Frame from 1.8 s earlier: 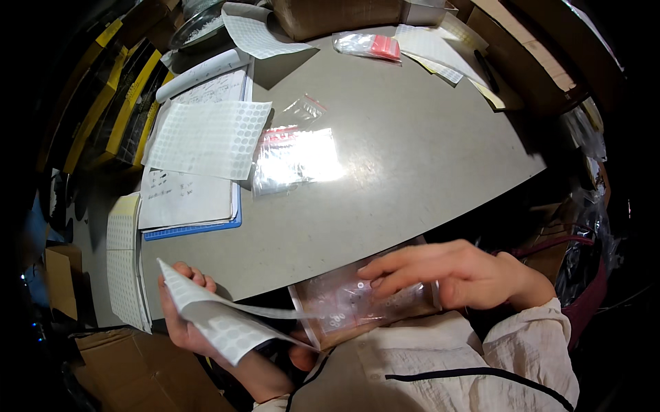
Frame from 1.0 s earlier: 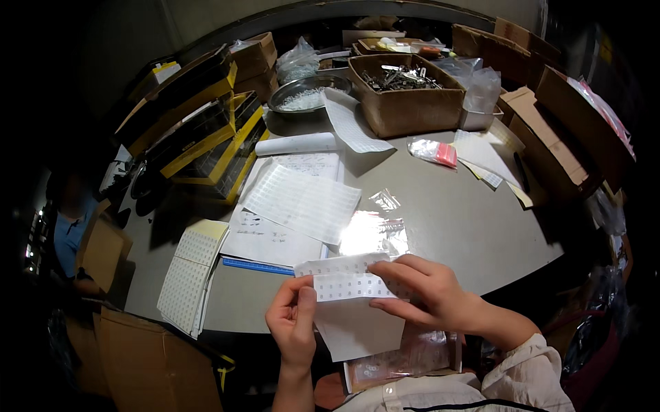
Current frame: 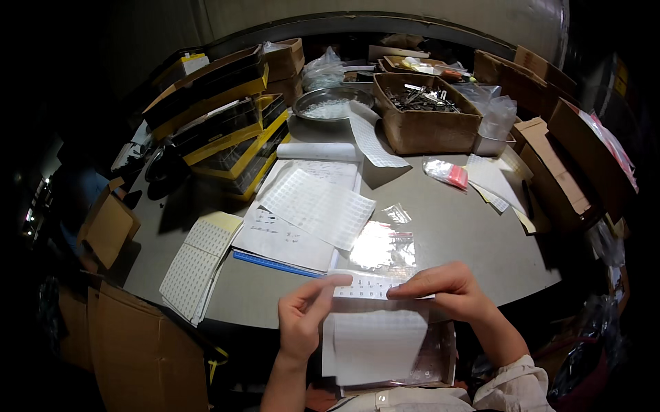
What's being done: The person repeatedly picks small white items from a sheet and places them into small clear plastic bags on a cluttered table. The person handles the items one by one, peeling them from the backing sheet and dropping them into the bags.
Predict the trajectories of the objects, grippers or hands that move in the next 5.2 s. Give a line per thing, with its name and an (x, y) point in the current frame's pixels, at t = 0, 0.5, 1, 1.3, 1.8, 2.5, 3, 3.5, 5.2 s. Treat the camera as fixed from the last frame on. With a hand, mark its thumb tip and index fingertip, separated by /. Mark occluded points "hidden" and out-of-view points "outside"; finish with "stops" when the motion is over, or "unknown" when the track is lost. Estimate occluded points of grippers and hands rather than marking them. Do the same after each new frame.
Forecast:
white sticker sheet: (375, 328) (363, 319) (374, 328) (377, 322) (380, 322) (386, 321) (379, 329) (385, 335) (369, 328)
left hand: (335, 292)/(343, 281) (357, 297)/(348, 285) (366, 302)/(358, 295) (362, 309)/(355, 303) (364, 318)/(360, 311) (380, 310)/(380, 299) (374, 306)/(372, 299) (384, 312)/(382, 302) (358, 300)/(357, 293)
right hand: (427, 304)/(395, 290) (401, 312)/(392, 285) (393, 309)/(396, 298) (409, 287)/(409, 280) (405, 305)/(397, 278) (410, 300)/(412, 283) (407, 297)/(408, 289) (414, 304)/(412, 286) (409, 297)/(400, 275)

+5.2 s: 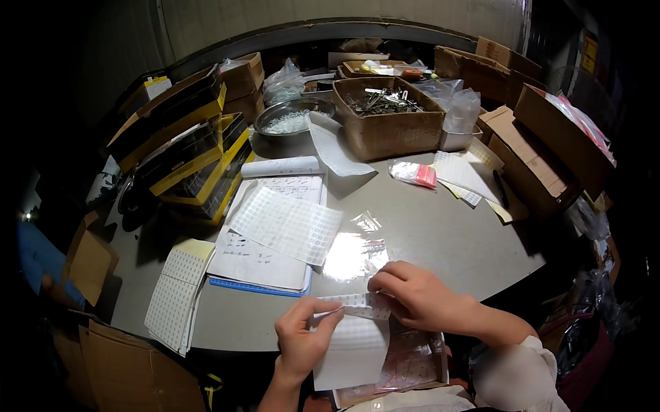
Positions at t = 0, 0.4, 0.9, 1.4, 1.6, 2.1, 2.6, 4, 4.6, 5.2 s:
small clear zip bag: hidden hidden (370, 251) (369, 232) (370, 229) hidden hidden hidden (411, 223) hidden
small clear zip bag: hidden hidden hidden hidden hidden (347, 259) (368, 251) (363, 256) (376, 255) (376, 255)
right hand: (388, 304)/(376, 284) (382, 317)/(373, 307) (386, 260)/(387, 252) (369, 228)/(370, 218) (370, 229)/(376, 218) (355, 253)/(347, 243) (379, 296)/(375, 284) (366, 258)/(367, 248) (365, 311)/(361, 296) (378, 226)/(387, 215)

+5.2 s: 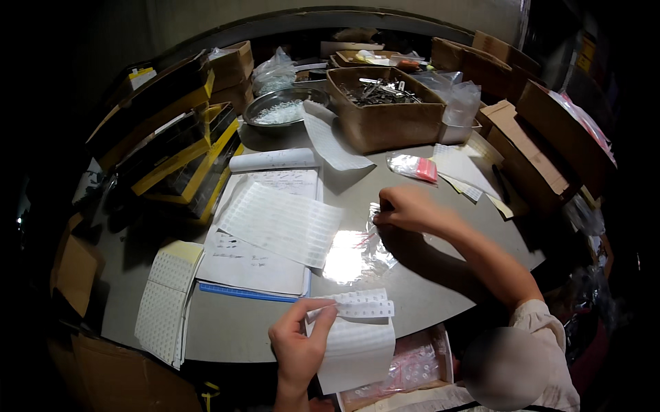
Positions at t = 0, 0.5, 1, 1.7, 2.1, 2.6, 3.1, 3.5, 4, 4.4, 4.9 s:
white sticker sheet: (355, 339) (354, 339) (341, 338) (353, 357) (356, 358) (352, 353) (361, 342) (362, 341) (363, 341) (357, 352) (359, 345)
small clear zip bag: (377, 214) (392, 216) (397, 264) hidden hidden hidden hidden hidden hidden hidden hidden
small clear zip bag: (377, 252) (377, 252) (395, 289) hidden hidden hidden hidden hidden hidden hidden hidden
small clear zip bag: hidden hidden hidden hidden hidden hidden (349, 252) (351, 249) (380, 248) (411, 257) (411, 257)
left hand: (331, 310)/(327, 304) (327, 312)/(325, 306) (287, 322)/(286, 316) (336, 333)/(334, 324) (333, 325)/(328, 324) (331, 311)/(327, 311) (330, 311)/(327, 310) (330, 311)/(330, 306) stops
right hand: (377, 222)/(386, 210) (392, 234)/(390, 200) (401, 304)/(386, 272) (383, 339)/(378, 317) (379, 327)/(362, 307) (378, 323)/(362, 311) (359, 248)/(362, 236) (370, 245)/(372, 232) (385, 248)/(390, 235) (355, 317)/(345, 303) (377, 238)/(377, 237)

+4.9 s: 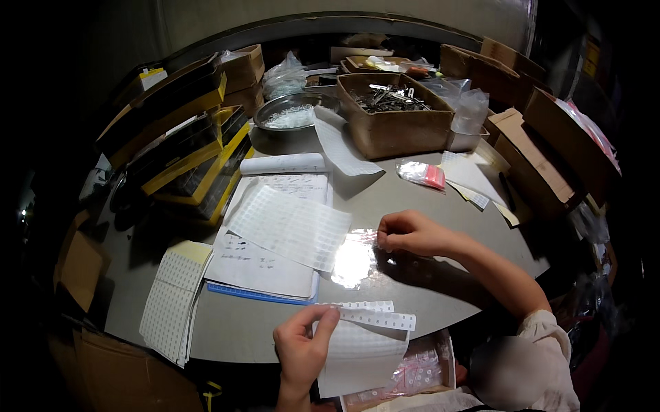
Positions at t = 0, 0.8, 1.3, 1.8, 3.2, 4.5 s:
right hand: (384, 243)/(384, 243) (375, 244)/(377, 235) (353, 314)/(349, 296) (366, 244)/(367, 240) (407, 305)/(401, 294) (371, 254)/(368, 248)

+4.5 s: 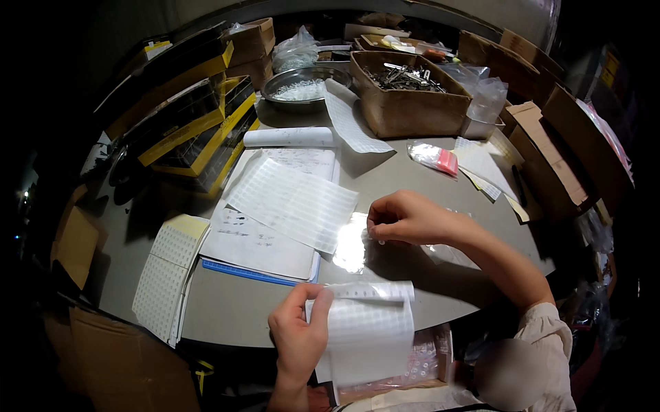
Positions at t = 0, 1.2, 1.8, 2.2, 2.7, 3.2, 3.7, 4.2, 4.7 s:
white sticker sheet: (369, 332) (368, 338) (363, 352) (359, 344) (401, 331) stops
small clear zip bag: hidden hidden hidden (451, 232) (451, 232) (451, 232) (445, 265) (445, 272) (434, 272)
left hand: (326, 293)/(322, 294) (338, 309)/(339, 302) (338, 309)/(337, 303) (331, 308)/(331, 303) (382, 297)/(381, 293) (379, 299)/(378, 295) (381, 300)/(380, 298) (384, 306)/(383, 302) (379, 301)/(378, 297)
right hand: (378, 238)/(375, 231) (377, 299)/(372, 273) (375, 310)/(371, 296) (468, 227)/(465, 217) (475, 214)/(473, 213) (484, 219)/(482, 219) (473, 253)/(470, 246) (473, 293)/(468, 285) (453, 268)/(460, 257)

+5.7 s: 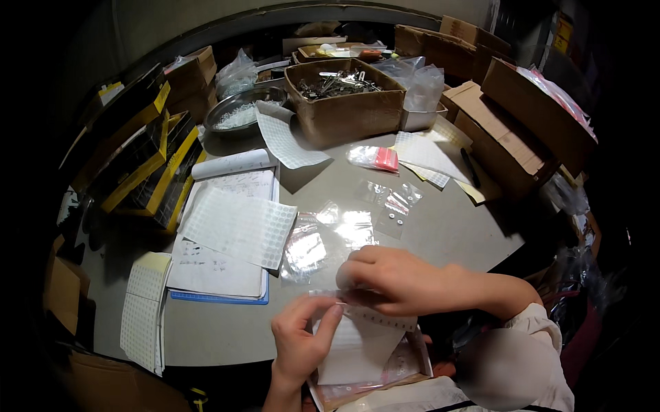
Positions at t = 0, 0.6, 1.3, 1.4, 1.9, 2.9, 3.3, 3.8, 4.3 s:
small clear zip bag: hidden hidden hidden hidden (401, 213) (402, 202) (414, 196) (416, 212) (405, 227)
right hand: (354, 302)/(353, 286) (382, 235)/(370, 223) (344, 211)/(345, 203) (346, 210)/(348, 201) (344, 302)/(341, 287) (385, 193)/(396, 187) (419, 188)/(414, 178) (422, 206)/(416, 193) (428, 229)/(417, 217)

